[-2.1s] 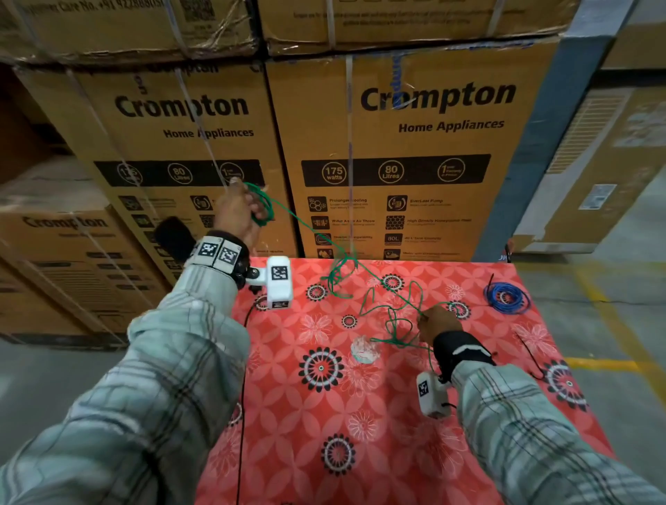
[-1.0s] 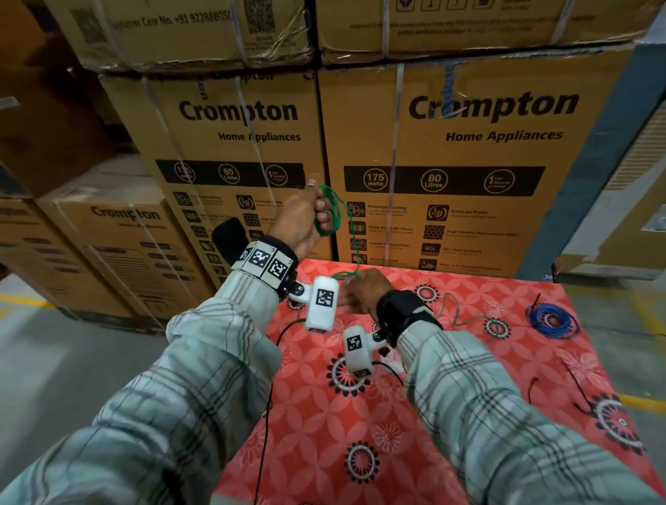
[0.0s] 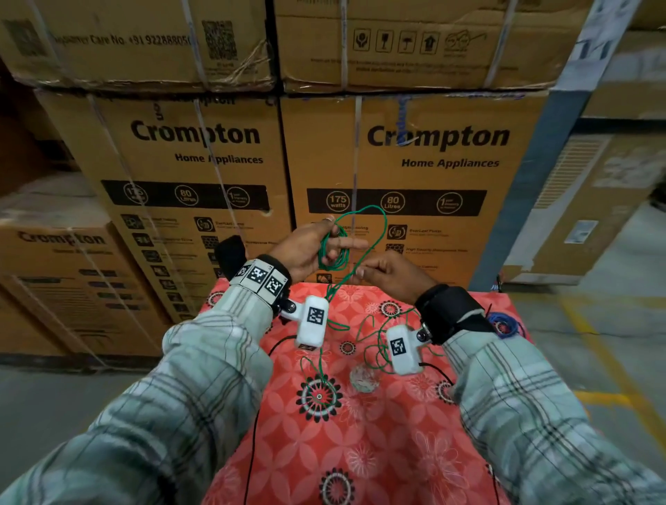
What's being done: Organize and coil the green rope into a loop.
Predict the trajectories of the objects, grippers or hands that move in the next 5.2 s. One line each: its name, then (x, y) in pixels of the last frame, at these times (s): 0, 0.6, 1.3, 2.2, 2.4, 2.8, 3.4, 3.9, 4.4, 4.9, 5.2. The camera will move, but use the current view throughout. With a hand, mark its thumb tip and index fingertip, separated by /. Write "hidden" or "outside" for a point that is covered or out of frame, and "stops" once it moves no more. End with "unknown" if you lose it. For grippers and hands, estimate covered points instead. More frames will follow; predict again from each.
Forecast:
thin green rope: (338, 254) (345, 215) (276, 216) (300, 220) (301, 232) (338, 292) (368, 335) (341, 321) (304, 285) (291, 271) (298, 265)
left hand: (332, 216)/(334, 230) (321, 184)/(329, 195) (254, 188)/(260, 196) (276, 189)/(282, 195) (284, 204)/(294, 208) (341, 265)/(349, 270) (365, 307)/(374, 324) (349, 295)/(354, 309) (289, 261)/(287, 266) (279, 242)/(279, 249) (283, 233)/(282, 242)
right hand: (359, 270)/(356, 283) (356, 284)/(353, 297) (411, 301)/(409, 307) (352, 281)/(353, 284) (350, 291)/(350, 296) (359, 282)/(364, 292) (384, 309)/(384, 310) (358, 311)/(354, 308) (321, 318)/(324, 294) (314, 293)/(320, 292) (299, 289)/(304, 282)

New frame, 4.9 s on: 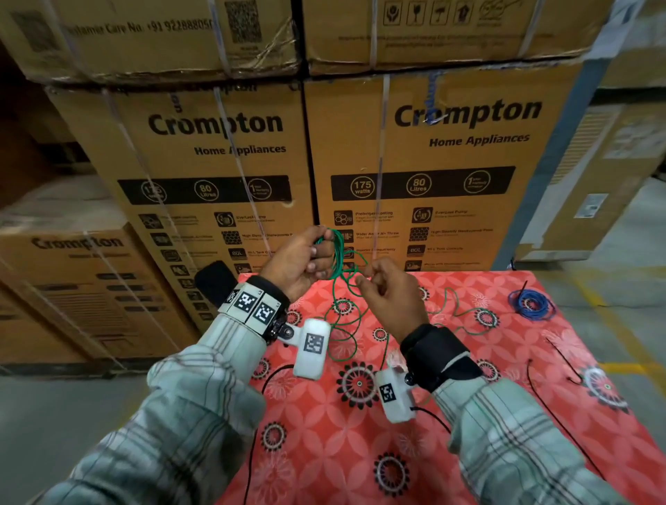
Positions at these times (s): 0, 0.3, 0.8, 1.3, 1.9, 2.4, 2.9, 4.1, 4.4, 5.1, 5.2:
thin green rope: (339, 258) (345, 252) (360, 233) (407, 223) (367, 197) (351, 180) (350, 183) (323, 169) (345, 192) (337, 178) (335, 197)
left hand: (325, 229)/(329, 236) (331, 220)/(334, 228) (347, 203)/(352, 210) (396, 194)/(403, 199) (350, 171)/(358, 174) (336, 153)/(342, 157) (338, 158)/(346, 163) (300, 148)/(308, 150) (329, 173)/(338, 175) (315, 159)/(324, 163) (321, 178)/(330, 182)
right hand: (361, 279)/(368, 278) (345, 277)/(349, 270) (396, 288)/(395, 293) (409, 246)/(411, 259) (413, 256)/(413, 240) (440, 300)/(435, 305) (445, 305)/(431, 289) (417, 306)/(424, 304) (395, 271)/(390, 253) (384, 277)/(385, 280) (378, 277)/(378, 279)

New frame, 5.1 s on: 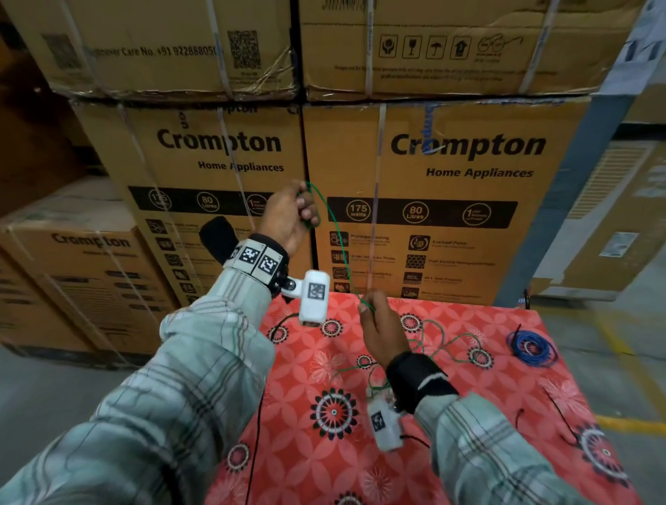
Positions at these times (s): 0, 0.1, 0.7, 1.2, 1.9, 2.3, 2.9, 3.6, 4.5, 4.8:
thin green rope: (317, 203) (315, 222) (357, 292) (349, 243) (347, 290) (356, 278) (329, 253) (356, 291) (335, 248) (338, 280)
left hand: (296, 183)/(303, 188) (303, 202)/(310, 207) (353, 269)/(360, 279) (329, 217)/(336, 223) (353, 266)/(360, 280) (349, 251)/(351, 260) (328, 227)/(338, 234) (352, 264)/(357, 282) (330, 221)/(341, 225) (345, 257)/(346, 272)
right hand: (361, 306)/(362, 309) (352, 306)/(352, 308) (382, 247)/(384, 261) (374, 294)/(379, 302) (367, 266)/(374, 277) (377, 272)/(383, 284) (342, 308)/(348, 312) (374, 267)/(377, 269) (373, 322)/(358, 323) (366, 288)/(357, 284)

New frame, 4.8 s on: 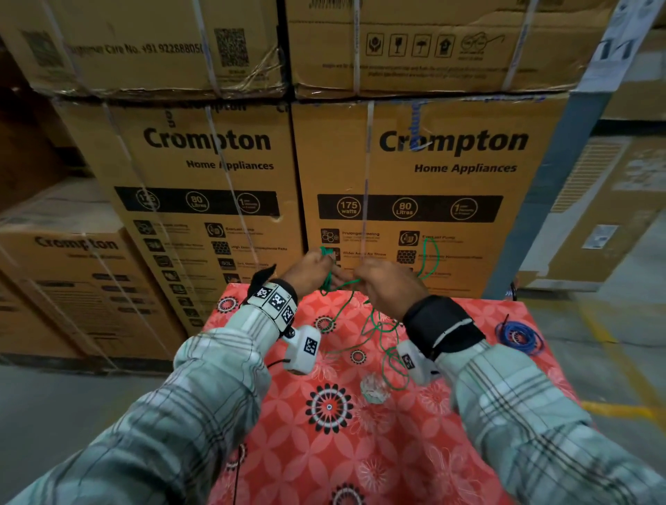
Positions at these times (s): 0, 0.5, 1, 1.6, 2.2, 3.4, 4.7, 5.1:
thin green rope: (331, 276) (349, 297) (341, 257) (320, 228) (314, 235) (333, 277) (348, 246) (314, 215)
left hand: (337, 253)/(339, 268) (352, 275)/(355, 292) (325, 229)/(329, 239) (302, 209)/(302, 208) (308, 209)/(310, 210) (341, 259)/(342, 265) (336, 223)/(339, 228) (299, 195)/(298, 194)
right hand: (359, 282)/(350, 279) (380, 271)/(376, 264) (366, 290)/(366, 285) (375, 298)/(368, 291) (351, 320)/(361, 327) (386, 247)/(361, 239) (350, 267)/(358, 230) (339, 299)/(332, 292)

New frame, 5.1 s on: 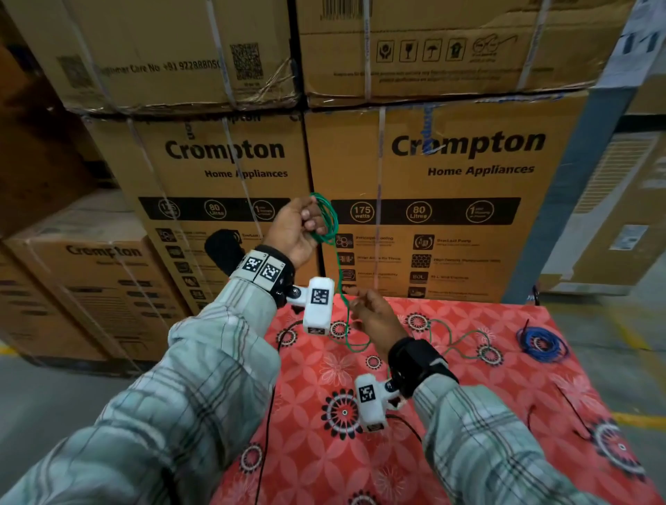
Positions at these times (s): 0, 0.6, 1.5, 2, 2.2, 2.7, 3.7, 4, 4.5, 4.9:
thin green rope: (327, 221) (313, 215) (348, 289) (334, 228) (329, 223) (335, 226) (335, 252) (352, 280) (365, 277) (334, 221)
left hand: (312, 202)/(311, 201) (296, 195)/(298, 196) (343, 266)/(351, 277) (311, 204)/(318, 212) (303, 199)/(315, 205) (313, 204)/(321, 210) (336, 226)/(343, 230) (359, 263)/(368, 270) (359, 248)/(359, 260) (314, 199)/(320, 201)
right hand: (352, 304)/(346, 297) (337, 295)/(336, 294) (362, 259)/(381, 271) (388, 295)/(386, 291) (390, 310)/(390, 310) (384, 288)/(373, 288) (365, 280)/(353, 280) (384, 250)/(379, 253) (401, 240)/(405, 265) (385, 295)/(386, 301)

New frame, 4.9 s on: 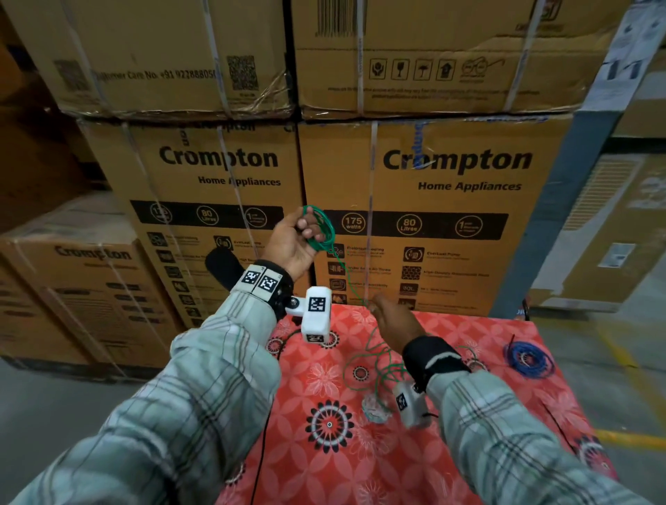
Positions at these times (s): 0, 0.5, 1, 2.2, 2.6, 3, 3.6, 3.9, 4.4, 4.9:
thin green rope: (324, 231) (310, 253) (349, 291) (327, 341) (344, 359) (326, 311) (316, 306) (347, 324) (319, 262) (333, 317)
left hand: (304, 209)/(310, 211) (310, 235)/(319, 239) (348, 273)/(357, 281) (332, 322)/(338, 333) (338, 325)/(345, 350) (303, 284)/(316, 299) (317, 287)/(327, 295) (339, 300)/(352, 312) (305, 244)/(314, 247) (335, 298)/(345, 310)
right hand: (373, 306)/(374, 313) (341, 296)/(343, 303) (375, 246)/(376, 254) (342, 339)/(342, 341) (353, 316)/(360, 321) (356, 351)/(350, 364) (342, 318)/(346, 333) (366, 271)/(372, 286) (364, 345)/(368, 351) (351, 301)/(355, 313)

